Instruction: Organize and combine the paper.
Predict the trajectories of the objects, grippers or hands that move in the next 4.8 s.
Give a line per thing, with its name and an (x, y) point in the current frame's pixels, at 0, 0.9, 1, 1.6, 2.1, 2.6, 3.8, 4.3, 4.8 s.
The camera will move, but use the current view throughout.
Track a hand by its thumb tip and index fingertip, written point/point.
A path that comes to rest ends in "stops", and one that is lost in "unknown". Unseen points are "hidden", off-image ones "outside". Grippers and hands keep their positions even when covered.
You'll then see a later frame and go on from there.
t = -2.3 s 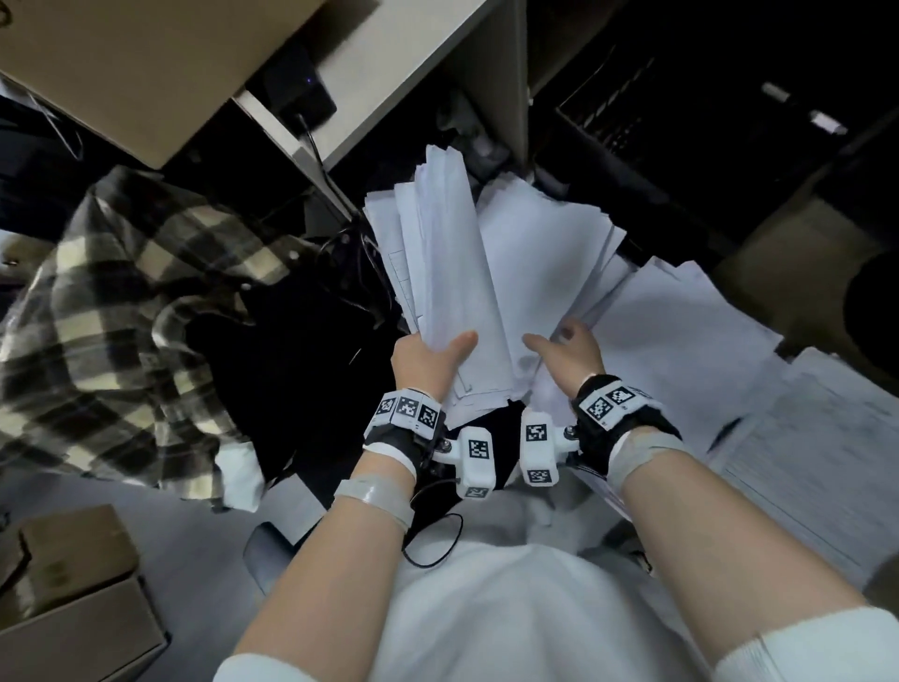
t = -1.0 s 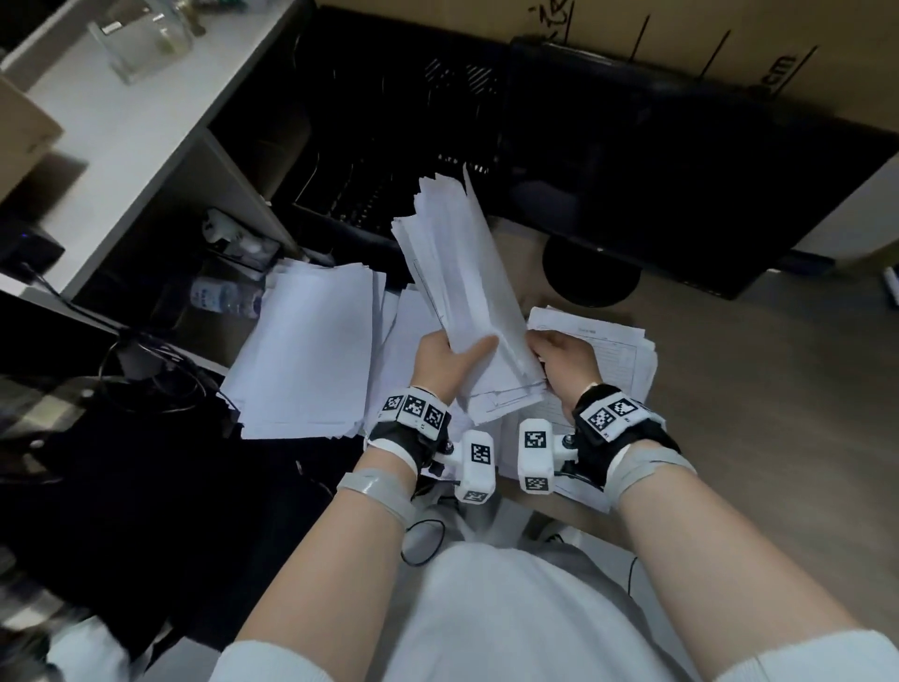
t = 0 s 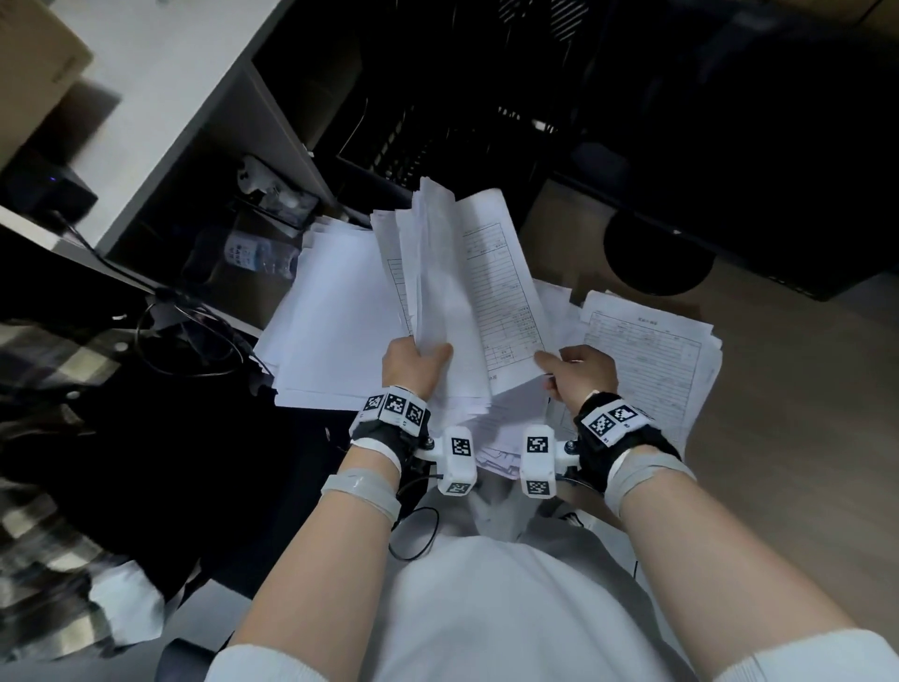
curled bundle of white papers: (438, 298) (615, 360) (583, 356) (591, 356) (657, 332) (595, 314) (598, 331) (573, 327) (586, 331)
printed form sheet: (503, 293) (663, 392) (655, 392) (674, 403) hidden hidden hidden hidden hidden
printed form sheet: hidden hidden hidden hidden hidden (676, 302) (686, 349) (679, 381) (679, 381)
left hand: (447, 347)/(438, 355) (610, 420)/(590, 421) (595, 411)/(568, 414) (606, 413)/(573, 421) (647, 371)/(640, 379) (597, 381)/(583, 382) (614, 382)/(595, 383) (592, 374)/(573, 378) (598, 385)/(584, 389)
right hand: (533, 352)/(552, 362) (683, 442)/(677, 450) (696, 449)/(693, 458) (664, 435)/(702, 424) (711, 384)/(709, 386) (671, 361)/(666, 375) (734, 413)/(721, 412) (722, 445)/(717, 444) (725, 443)/(735, 440)

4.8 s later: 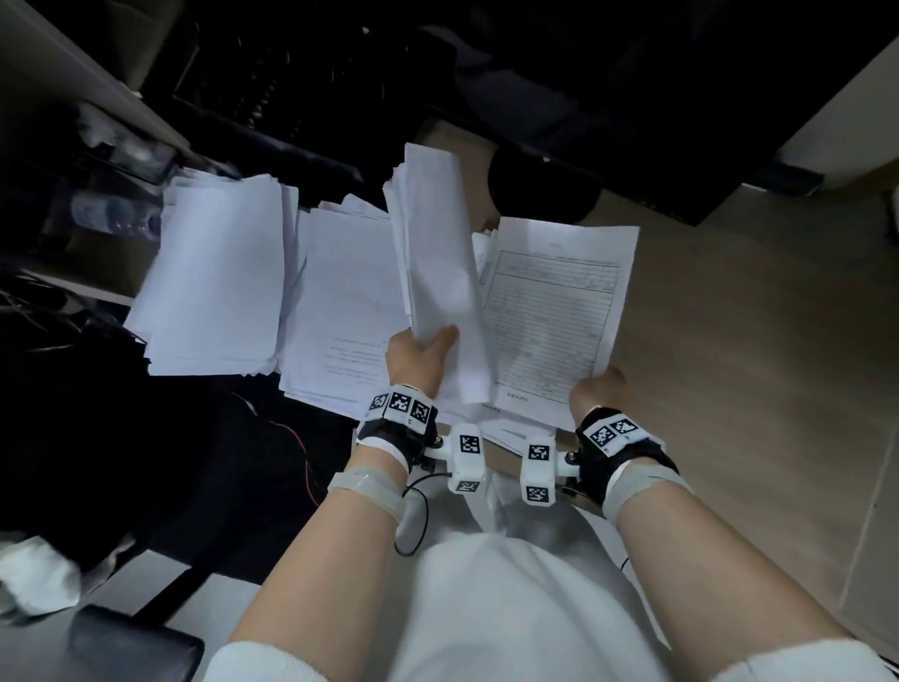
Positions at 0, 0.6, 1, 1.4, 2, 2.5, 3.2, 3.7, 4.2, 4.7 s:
curled bundle of white papers: (440, 274) (487, 249) (445, 236) (375, 199) (375, 224) (355, 281) (251, 221) (227, 241) (230, 254) (263, 251)
printed form sheet: (553, 321) (576, 291) hidden hidden hidden hidden hidden hidden hidden hidden
printed text sheet: hidden hidden hidden hidden hidden hidden (284, 191) (358, 243) (378, 295) (376, 267)
left hand: (453, 330)/(444, 336) (454, 281)/(470, 321) (427, 272)/(442, 315) (339, 222)/(392, 253) (369, 241)/(391, 292) (323, 263)/(371, 293) (258, 291)/(273, 281) (249, 303)/(250, 312) (247, 309)/(247, 309) (282, 302)/(280, 317)
right hand: (593, 380)/(602, 377) (511, 306)/(515, 311) (512, 283)/(505, 261) (396, 296)/(442, 214) (407, 356)/(433, 232) (386, 295)/(388, 250) (277, 263)/(315, 251) (419, 306)/(416, 311) (410, 351)/(428, 342) (307, 307)/(337, 300)

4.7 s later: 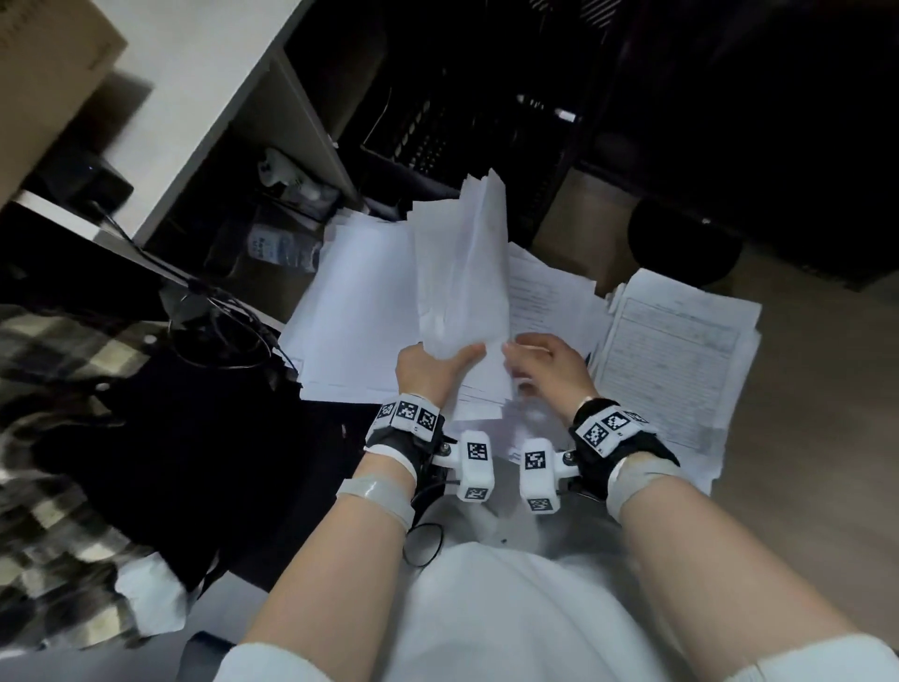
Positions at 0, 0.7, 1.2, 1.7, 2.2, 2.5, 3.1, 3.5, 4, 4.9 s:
curled bundle of white papers: (464, 293) (484, 287) (491, 286) (512, 277) (548, 276) (551, 288) (474, 297) (428, 302) (350, 300) (323, 296)
blank white sheet: hidden hidden hidden hidden hidden hidden (549, 313) (530, 312) (473, 319) (376, 317)
left hand: (483, 341)/(463, 353) (463, 311)/(475, 338) (479, 320)/(487, 338) (522, 300)/(511, 324) (553, 298)/(557, 330) (575, 324)/(559, 333) (482, 350)/(475, 352) (436, 354)/(435, 352) (372, 351)/(375, 355) (357, 344)/(340, 349)
right hand: (507, 347)/(521, 341) (533, 339)/(528, 337) (542, 347)/(536, 343) (568, 336)/(564, 333) (608, 326)/(603, 321) (616, 325)/(610, 326) (586, 336)/(576, 331) (556, 355)/(559, 362) (524, 369)/(520, 374) (383, 337)/(387, 325)

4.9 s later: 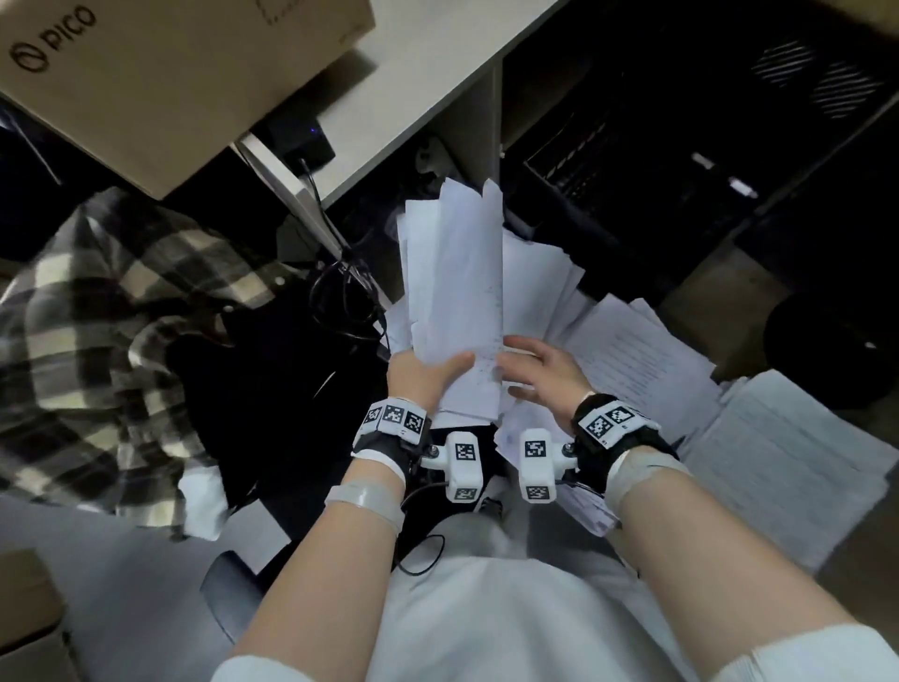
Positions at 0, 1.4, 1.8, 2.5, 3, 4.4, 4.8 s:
curled bundle of white papers: (454, 298) (786, 451) (732, 423) (685, 377) (737, 409) (660, 390) (709, 436)
printed text sheet: hidden (884, 429) (783, 419) (806, 487) (852, 531) (597, 396) (597, 396)
left hand: (471, 354)/(450, 351) (781, 501)/(775, 509) (766, 497)/(740, 491) (683, 427)/(654, 427) (734, 464)/(697, 458) (673, 428)/(628, 467) (719, 474)/(698, 504)
right hand: (499, 356)/(503, 344) outside/(873, 505) (866, 527)/(863, 493) (857, 574)/(843, 563) outside/(875, 600) (701, 465)/(698, 429) (733, 534)/(738, 463)

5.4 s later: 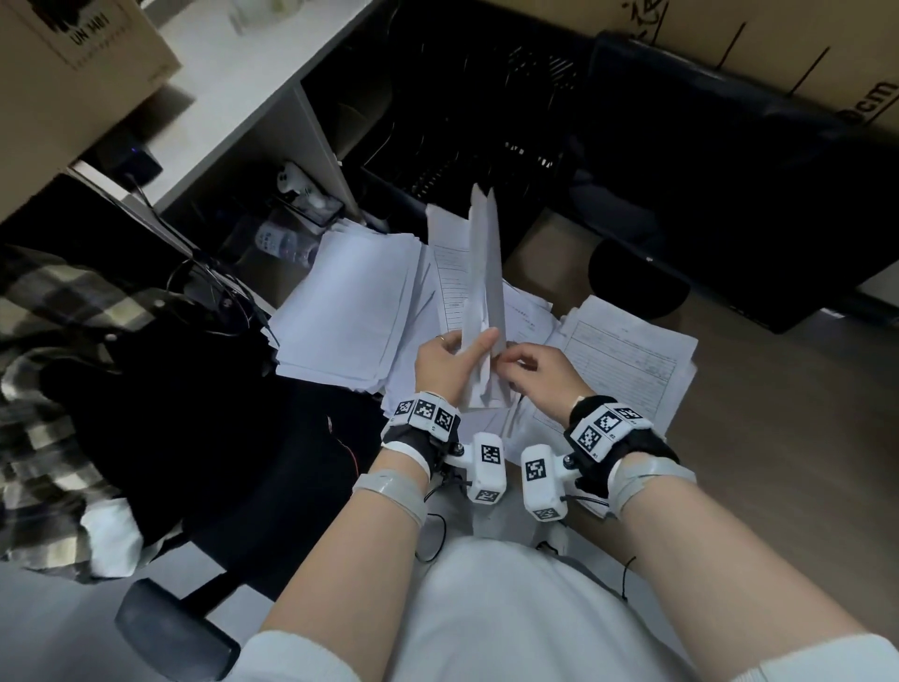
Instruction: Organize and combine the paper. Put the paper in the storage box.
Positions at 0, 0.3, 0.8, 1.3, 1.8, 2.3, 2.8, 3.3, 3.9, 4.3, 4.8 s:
curled bundle of white papers: (471, 295) (448, 274) (425, 256) (429, 282) (533, 318) (568, 337) (543, 352) (599, 384) hidden hidden hidden
stack of printed forms: (618, 377) (618, 377) (618, 377) (618, 377) (618, 377) (618, 377) (618, 377) (618, 377) (610, 397) (625, 404) (660, 419)
faintly printed white sheet: hidden hidden (388, 196) (441, 274) (607, 366) (715, 362) (715, 362) hidden hidden hidden hidden
left hand: (494, 332)/(485, 339) (472, 312)/(465, 318) (429, 303)/(429, 305) (414, 322)/(413, 320) (521, 357)/(514, 365) (543, 342)/(543, 387) (546, 374)/(526, 393) (578, 376)/(576, 404) (576, 405)/(533, 379) (589, 412)/(553, 395) (608, 434)/(599, 415)
right hand: (494, 365)/(493, 362) (461, 349)/(468, 346) (471, 298)/(498, 324) (500, 341)/(510, 343) (647, 449)/(654, 450) (633, 378)/(631, 384) (622, 386)/(614, 393) (636, 457)/(632, 467) (628, 404)/(645, 431) (640, 427)/(694, 457) (671, 458)/(675, 449)

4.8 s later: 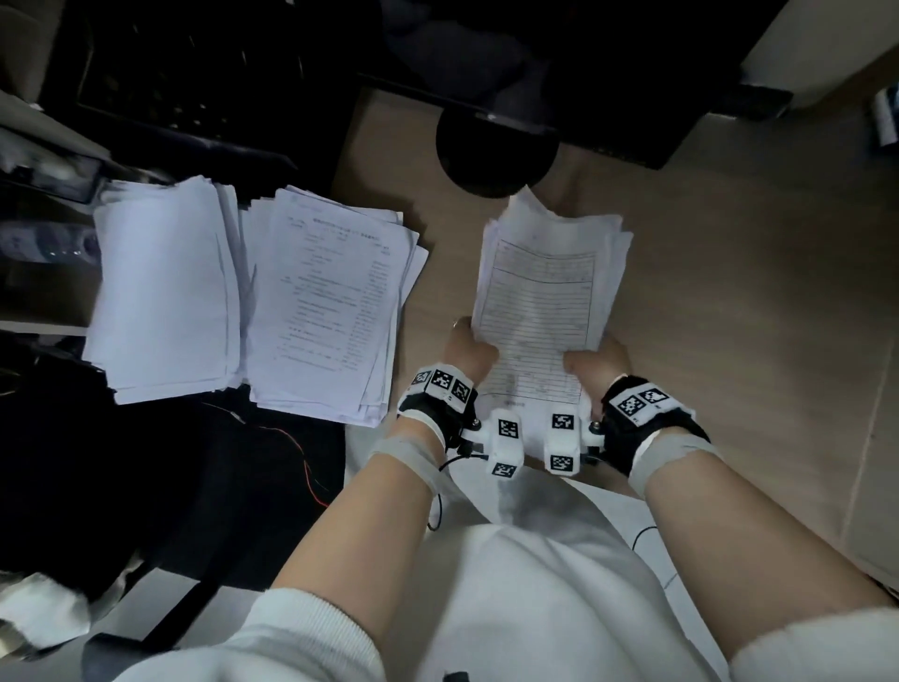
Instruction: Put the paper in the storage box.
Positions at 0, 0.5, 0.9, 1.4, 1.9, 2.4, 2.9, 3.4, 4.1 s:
stack of printed forms: (545, 316) (596, 192) (574, 247) (570, 245) (609, 161) (584, 248) (562, 169) (512, 152) (536, 193)
left hand: (490, 353)/(482, 332) (522, 248)/(511, 231) (557, 185)/(462, 204) (464, 137)/(435, 163) (592, 120)/(559, 131) (552, 249)/(511, 238) (522, 206)/(512, 210) (554, 170)/(543, 212) (521, 215)/(509, 222)
right hand: (562, 357)/(567, 343) (648, 266)/(656, 256) (621, 274)/(635, 266) (615, 259)/(631, 243) (668, 174)/(686, 136) (620, 280)/(627, 279) (630, 224)/(630, 224) (551, 282)/(567, 145) (660, 177)/(613, 183)

